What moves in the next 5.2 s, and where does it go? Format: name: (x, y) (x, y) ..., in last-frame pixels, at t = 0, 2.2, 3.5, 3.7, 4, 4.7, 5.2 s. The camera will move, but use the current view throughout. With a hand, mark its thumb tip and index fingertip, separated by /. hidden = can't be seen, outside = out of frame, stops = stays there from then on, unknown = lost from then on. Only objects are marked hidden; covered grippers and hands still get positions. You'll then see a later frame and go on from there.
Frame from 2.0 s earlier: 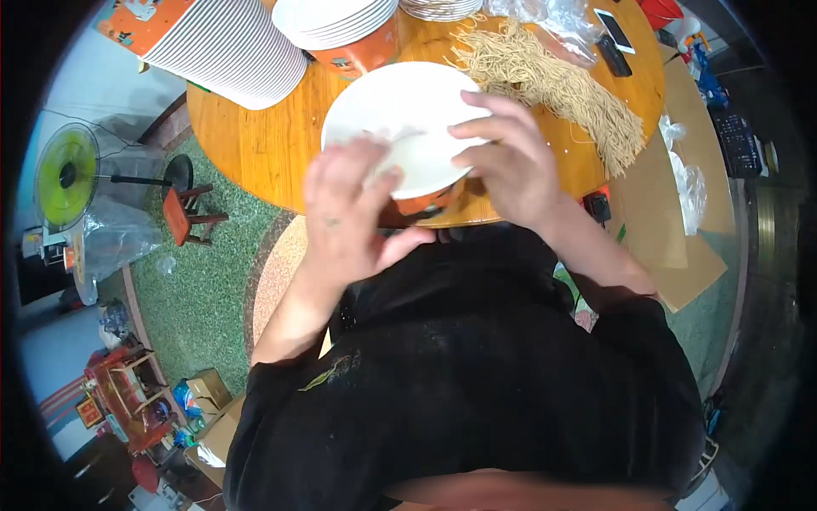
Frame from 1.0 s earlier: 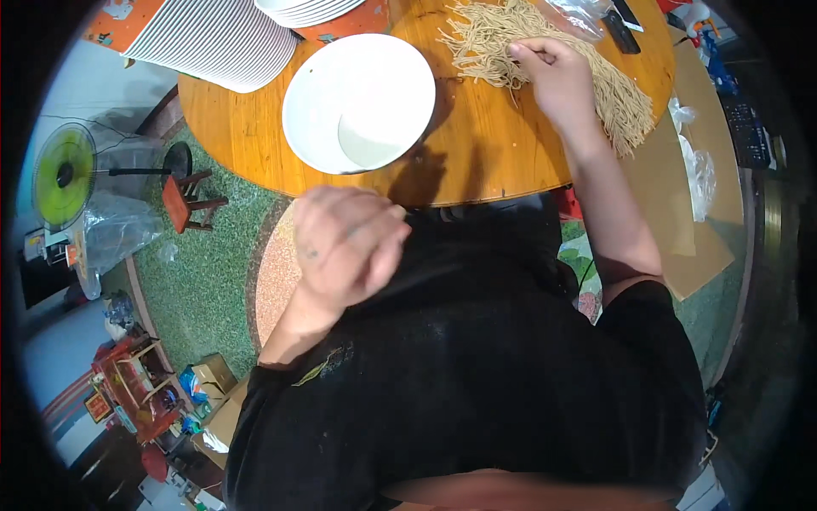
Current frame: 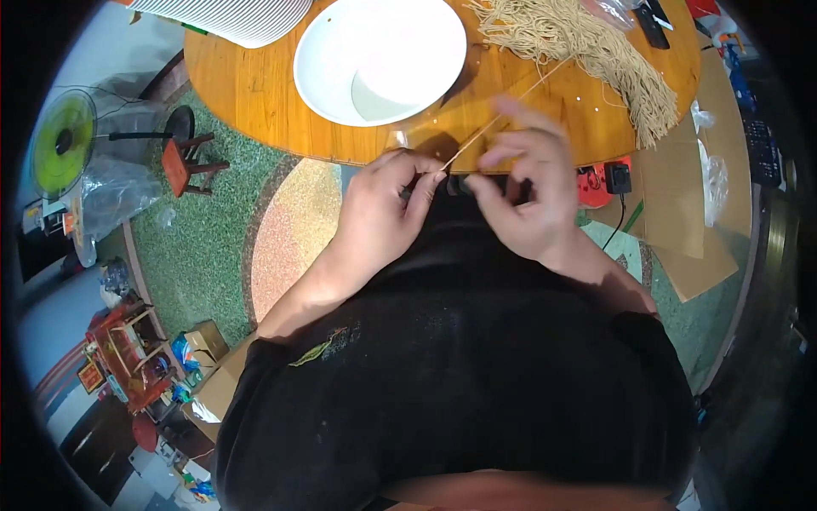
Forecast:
orange paper bucket: (380, 56) (380, 148) (413, 123) (414, 121) (407, 115) (379, 77) (386, 82)
piece of beige twine: (500, 115) (532, 95) (531, 104) (530, 105) (536, 104) (494, 119) (500, 124)
left hand: (439, 175)/(434, 170) (350, 141)/(330, 99) (369, 132)/(373, 115) (394, 126)/(381, 115) (403, 122)/(374, 102) (431, 128)/(418, 86) (444, 135)/(430, 92)
right hand: (481, 173)/(499, 142) (451, 99)/(440, 94) (482, 106)/(479, 95) (483, 108)/(480, 96) (480, 105)/(481, 94) (463, 118)/(470, 110) (467, 122)/(474, 114)

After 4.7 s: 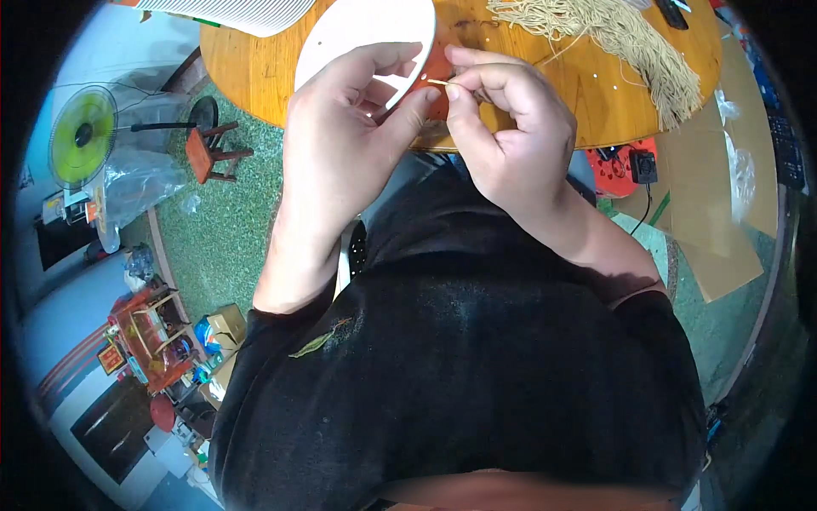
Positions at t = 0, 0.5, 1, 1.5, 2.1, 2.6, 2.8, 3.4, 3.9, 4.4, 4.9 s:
orange paper bucket: (380, 54) (389, 59) (382, 61) (378, 60) (383, 60) (377, 62) (380, 63) (400, 71) (406, 58) (419, 49) (427, 51)
piece of beige twine: (492, 87) (498, 91) (499, 95) (496, 108) (488, 114) (478, 122) (475, 125) (484, 145) (480, 99) (489, 87) (488, 82)
left hand: (429, 98)/(415, 58) (442, 104)/(426, 64) (432, 92)/(442, 74) (436, 86)/(434, 86) (434, 102)/(428, 85) (427, 95)/(426, 72) (425, 98)/(428, 69) (429, 112)/(443, 101) (464, 98)/(462, 77) (473, 83)/(465, 80) (477, 82)/(475, 79)
right hand: (461, 87)/(466, 78) (465, 91)/(470, 82) (457, 96)/(469, 85) (465, 100)/(476, 90) (455, 112)/(465, 108) (466, 122)/(467, 113) (472, 129)/(472, 123) (526, 151)/(530, 140) (492, 75)/(503, 67) (524, 43)/(534, 32) (505, 105)/(511, 97)

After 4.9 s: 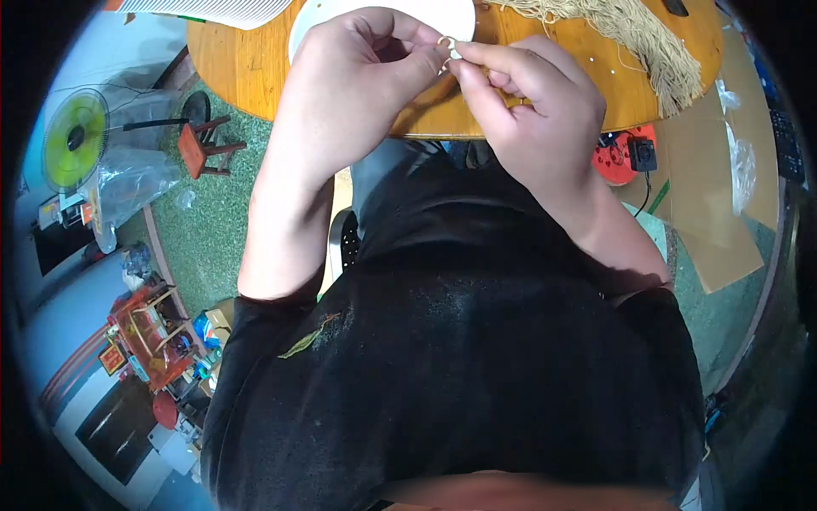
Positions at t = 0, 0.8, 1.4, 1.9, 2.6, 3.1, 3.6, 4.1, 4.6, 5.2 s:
orange paper bucket: (383, 23) (391, 41) (397, 38) (406, 39) (388, 55) (389, 39) stops
piece of beige twine: (448, 49) (462, 68) (467, 76) (470, 71) (457, 84) (463, 86) (458, 65) (467, 62) (455, 56) (458, 62)
left hand: (436, 49)/(437, 48) (452, 67)/(444, 48) (454, 78)/(449, 67) (443, 76)/(438, 68) (420, 104)/(420, 91) (453, 74)/(451, 69) (452, 55)/(449, 59) (448, 52)/(435, 49) (438, 53)/(442, 35) (450, 75)/(459, 50)
right hand: (467, 70)/(470, 60) (479, 62)/(464, 66) (477, 73)/(463, 74) (489, 52)/(496, 51) (477, 45)/(487, 39) (487, 60)/(485, 49) (471, 99)/(463, 92) (473, 96)/(474, 97) (466, 73)/(459, 71) (470, 67)/(456, 65)

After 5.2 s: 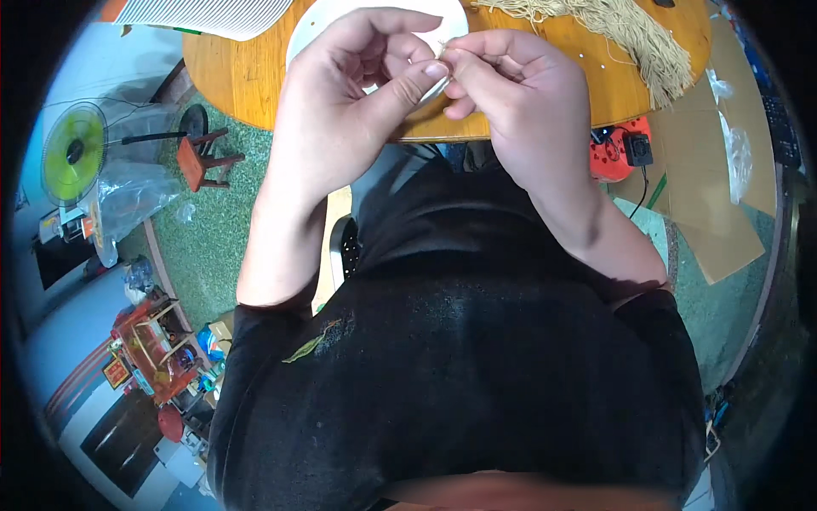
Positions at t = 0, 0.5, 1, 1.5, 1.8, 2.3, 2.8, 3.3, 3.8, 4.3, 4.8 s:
orange paper bucket: (378, 36) (376, 36) (374, 40) (373, 43) (371, 46) (373, 47) (374, 52) (373, 50) (370, 53) (360, 45) (365, 28)
piece of beige twine: (444, 51) (440, 54) (442, 63) (443, 66) (450, 62) (450, 65) (448, 71) (453, 58) (455, 63) (463, 70) (471, 85)
left hand: (437, 64)/(445, 40) (436, 68)/(438, 54) (445, 86)/(438, 68) (444, 86)/(441, 67) (438, 78)/(446, 68) (442, 84)/(443, 64) (430, 75)/(438, 53) (429, 81)/(440, 57) (439, 68)/(447, 73) (414, 45)/(412, 56) (412, 57)/(402, 49)
right hand: (456, 56)/(443, 56) (458, 61)/(444, 55) (453, 74)/(441, 63) (458, 71)/(453, 68) (458, 67)/(469, 62) (462, 63)/(473, 54) (475, 77)/(473, 53) (458, 70)/(483, 70) (456, 76)/(483, 79) (497, 89)/(533, 76) (517, 103)/(542, 74)

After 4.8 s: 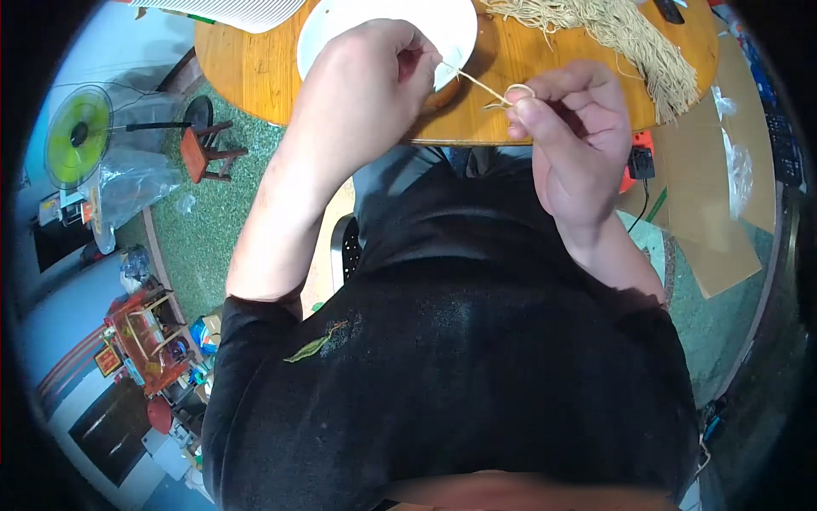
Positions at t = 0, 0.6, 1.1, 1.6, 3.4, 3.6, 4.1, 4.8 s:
orange paper bucket: (387, 26) (424, 22) (404, 28) (355, 49) (352, 55) stops
piece of beige twine: (485, 88) (491, 93) (460, 113) (450, 115) (369, 14) (437, 24) (445, 35) (431, 30)
left hand: (428, 58)/(418, 50) (467, 110)/(471, 91) (451, 113)/(442, 102) (322, 102)/(332, 73) (504, 106)/(487, 79) (459, 89)/(449, 80) (431, 83)/(426, 79) (402, 76)/(406, 50)
right hand: (530, 108)/(555, 81) (507, 98)/(533, 42) (467, 164)/(476, 128) (580, 178)/(566, 186) outside/(435, 4) (506, 22)/(469, 16) (453, 90)/(447, 75) (454, 83)/(459, 77)

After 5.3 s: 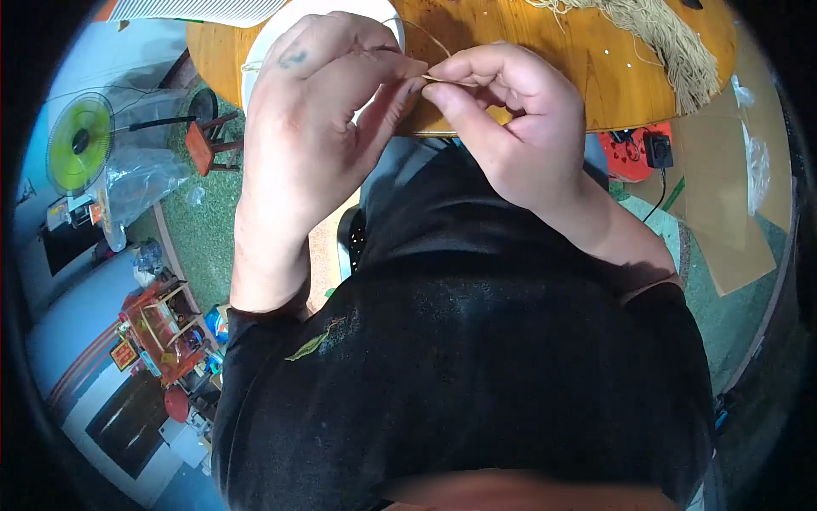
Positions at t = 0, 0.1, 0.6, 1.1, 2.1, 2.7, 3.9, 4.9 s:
orange paper bucket: (327, 57) (326, 60) (332, 69) (345, 65) (341, 68) (328, 82) (338, 75) (351, 92)
piece of beige twine: (421, 31) (418, 29) (405, 22) (408, 22) (428, 13) (407, 67) (419, 64) (421, 74)
left hand: (399, 87)/(415, 62) (395, 85)/(408, 64) (358, 68)/(369, 47) (383, 72)/(390, 52) (389, 64)/(400, 45) (387, 65)/(389, 65) (409, 73)/(423, 54) (401, 68)/(416, 76)
right hand: (441, 87)/(441, 75) (435, 88)/(439, 81) (426, 81)/(429, 72) (420, 79)/(424, 70) (474, 33)/(494, 31) (421, 67)/(473, 68) (455, 65)/(459, 48) (430, 87)/(433, 74)

